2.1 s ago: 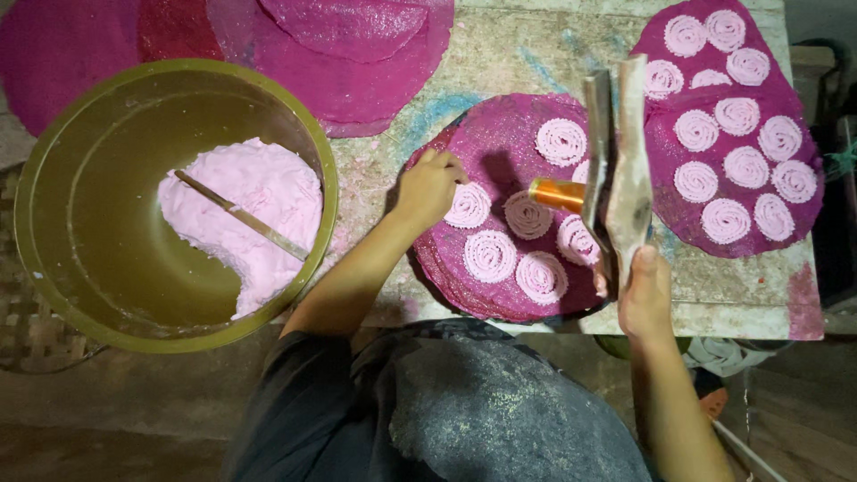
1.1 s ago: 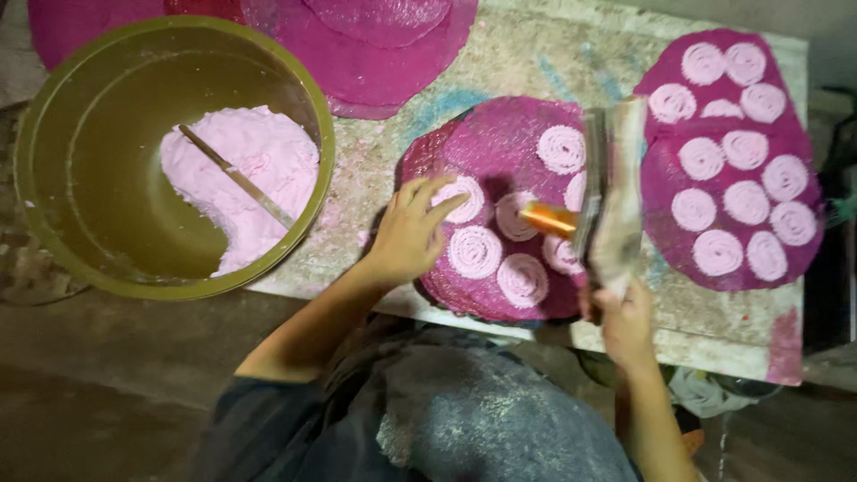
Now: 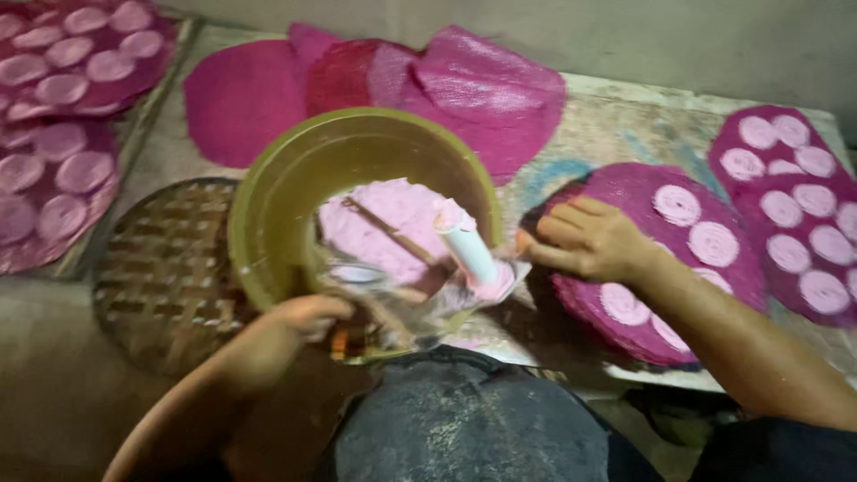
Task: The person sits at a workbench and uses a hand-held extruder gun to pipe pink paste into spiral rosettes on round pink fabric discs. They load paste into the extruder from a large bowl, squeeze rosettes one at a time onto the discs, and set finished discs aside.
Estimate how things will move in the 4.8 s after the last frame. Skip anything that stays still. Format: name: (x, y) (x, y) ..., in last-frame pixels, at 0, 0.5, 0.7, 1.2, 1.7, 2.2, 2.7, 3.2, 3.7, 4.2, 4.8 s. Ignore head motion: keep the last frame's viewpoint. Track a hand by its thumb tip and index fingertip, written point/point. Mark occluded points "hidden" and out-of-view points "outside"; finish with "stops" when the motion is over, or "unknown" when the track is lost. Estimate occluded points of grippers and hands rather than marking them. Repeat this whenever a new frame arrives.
hand-held paste extruder press: (415, 288) (358, 244) (347, 246) (299, 261) (298, 271) (300, 269) (349, 268) (337, 249) (305, 231) (332, 237) (294, 223)
thin flat spatula: (390, 232) (390, 232) (390, 232) (413, 242) (432, 264) (457, 293) (446, 268) (393, 252) (385, 223) (381, 242) (390, 214)
left hand: (369, 320)/(387, 316) (380, 263)/(371, 245) (369, 257)/(357, 240) (325, 258)/(301, 242) (328, 264)/(306, 251) (328, 260)/(306, 245) (372, 281)/(357, 252) (342, 260)/(332, 235) (329, 247)/(319, 230) (346, 258)/(332, 218) (323, 234)/(302, 212)
right hand: (536, 246)/(520, 238) (432, 250)/(429, 219) (423, 238)/(427, 222) (429, 235)/(409, 228) (465, 269)/(449, 258) (490, 302)/(456, 298) (480, 269)/(456, 258) (465, 254)/(432, 240) (470, 228)/(446, 216) (449, 247)/(430, 235) (442, 239)/(421, 210)

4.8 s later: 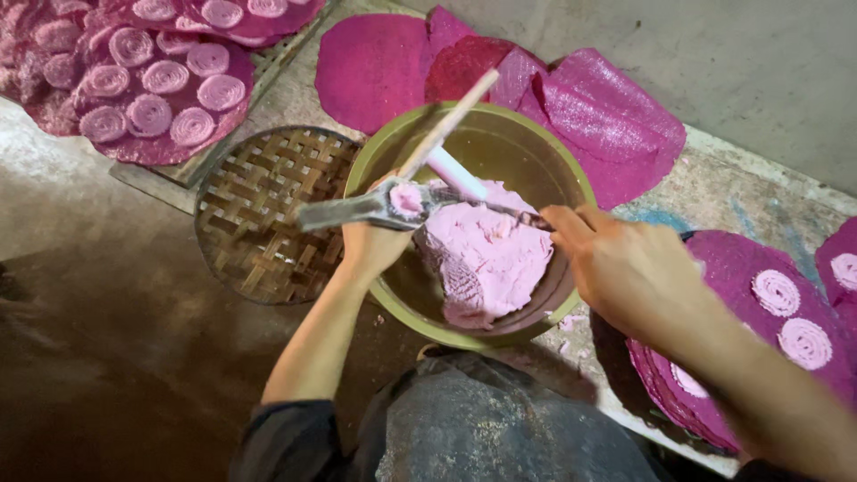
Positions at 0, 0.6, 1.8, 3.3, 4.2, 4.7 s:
hand-held paste extruder press: (410, 194) (439, 177) (586, 308) (795, 362) (763, 324) (795, 314)
thin flat spatula: (512, 213) (482, 222) (460, 234) stops
magenta fabric disc with rosettes: (750, 335) (750, 335) (750, 335) (711, 332) (746, 340) (746, 340)
left hand: (433, 213)/(420, 186) (444, 198)/(422, 156) (575, 325)/(594, 282) (655, 322)/(619, 269) (698, 224)/(717, 231) (725, 209)/(752, 219)
right hand: (562, 252)/(547, 218) (497, 245)/(489, 214) (624, 348)/(661, 307) outside/(765, 397) (814, 368)/(770, 410) (856, 368)/(809, 416)

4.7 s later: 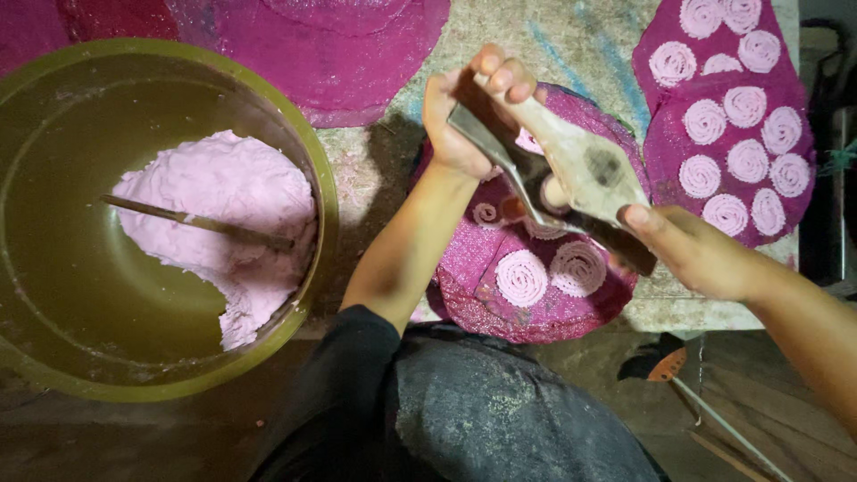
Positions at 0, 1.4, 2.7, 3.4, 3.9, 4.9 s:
hand-held paste extruder press: (565, 174) (527, 178) (621, 192) (696, 235) (703, 247) (327, 72)
left hand: (454, 69)/(483, 74) (416, 54)/(445, 63) (510, 192)/(512, 182) (488, 191)/(505, 189) (437, 162)/(455, 144) (423, 237)/(413, 212)
right hand: (634, 209)/(613, 262) (582, 211)/(570, 267) (657, 244)/(611, 237) (728, 304)/(647, 262) (743, 320)/(649, 269) (321, 119)/(360, 78)

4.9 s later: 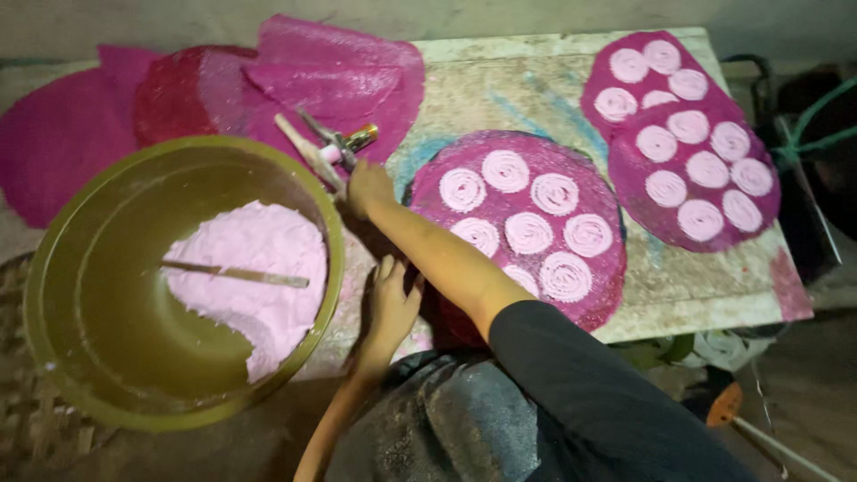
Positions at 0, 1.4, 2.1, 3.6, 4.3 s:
hand-held paste extruder press: (329, 150) (353, 157) (353, 157) (731, 247) (771, 256)
magenta fabric disc with rosettes: (520, 230) (676, 221) (705, 241) stops
dark red fabric disc: hidden (534, 258) (534, 258) (514, 244) (572, 148)
left hand: (422, 274)/(411, 253) (604, 168)/(620, 145) (476, 196)/(480, 180) (452, 189)/(436, 174) (511, 183)/(531, 170)
right hand: (329, 189)/(357, 154) (820, 201)/(829, 203) (692, 167)/(700, 146) (711, 350)/(716, 292) (730, 349)/(751, 292)

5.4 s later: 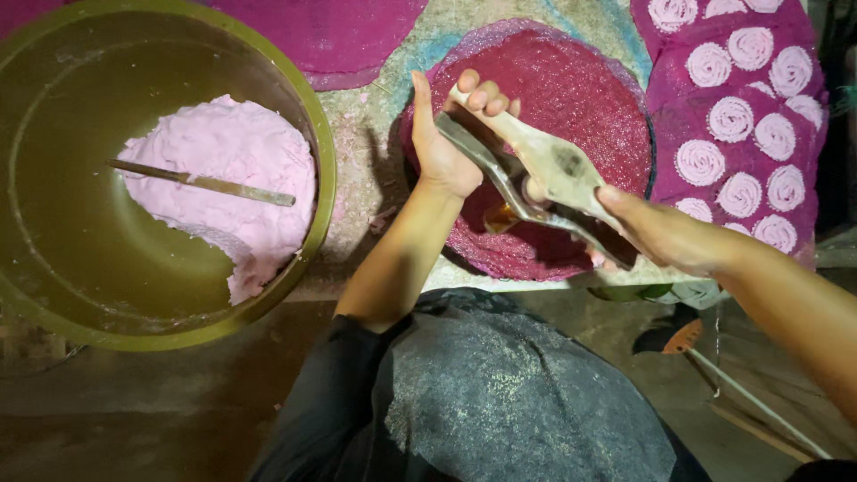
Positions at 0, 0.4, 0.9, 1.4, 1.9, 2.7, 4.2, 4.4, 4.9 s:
hand-held paste extruder press: (541, 177) (528, 169) (550, 155) (552, 148) (556, 152) (561, 125) (656, 129) (657, 139) (648, 138)
left hand: (409, 76)/(461, 95) (408, 78)/(445, 104) (412, 49)/(459, 76) (414, 40)/(462, 65) (424, 54)/(466, 79) (437, 6)/(482, 32) (456, 166)/(453, 161) (445, 175)/(448, 173) (448, 177)/(447, 172)
right hand: (603, 192)/(584, 247) (581, 195)/(584, 238) (613, 179)/(608, 216) (614, 174)/(614, 215) (620, 181)/(626, 231) (619, 155)/(613, 189) (699, 189)/(633, 176) (701, 201)/(634, 179) (692, 197)/(629, 184)

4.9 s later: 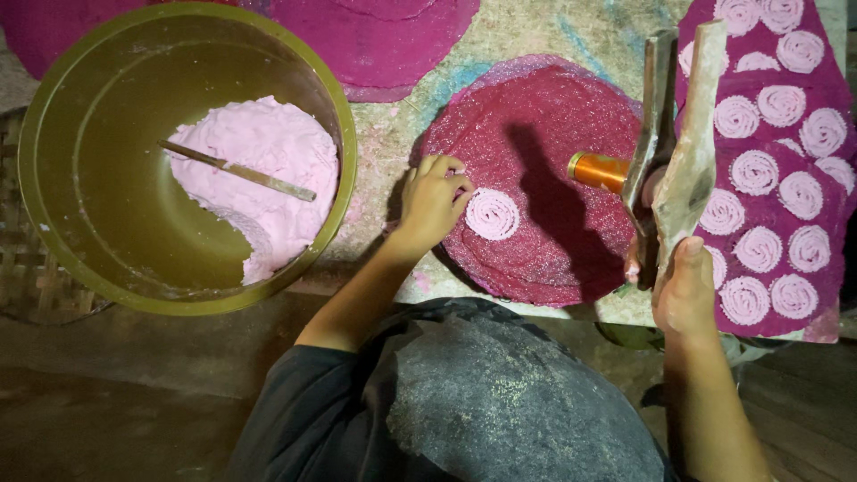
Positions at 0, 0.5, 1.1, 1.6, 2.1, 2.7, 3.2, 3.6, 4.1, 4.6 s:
hand-held paste extruder press: (663, 179) (672, 188) (680, 190) (682, 187) (406, 313) (109, 237) (187, 193) (117, 213) (124, 232) (128, 229)
thin flat spatula: (237, 170) (237, 170) (237, 170) (237, 170) (237, 170) (237, 170) (237, 170) (237, 170) (272, 189) (304, 206)
left hand: (469, 196)/(468, 191) (468, 196)/(468, 191) (453, 217)/(466, 198) (447, 208)/(458, 177) (423, 349)/(454, 294) (144, 276)/(149, 240) (251, 222)/(255, 209) (155, 208)/(113, 185) (162, 216)/(107, 193) (168, 215)/(105, 187)
right hand: (703, 241)/(644, 223) (712, 248)/(654, 229) (720, 248)/(662, 229) (721, 247)/(656, 236) (486, 322)/(486, 256) (363, 280)/(373, 247) (209, 216)/(166, 149) (279, 146)/(258, 127) (280, 163)/(289, 151) (325, 216)/(318, 203)

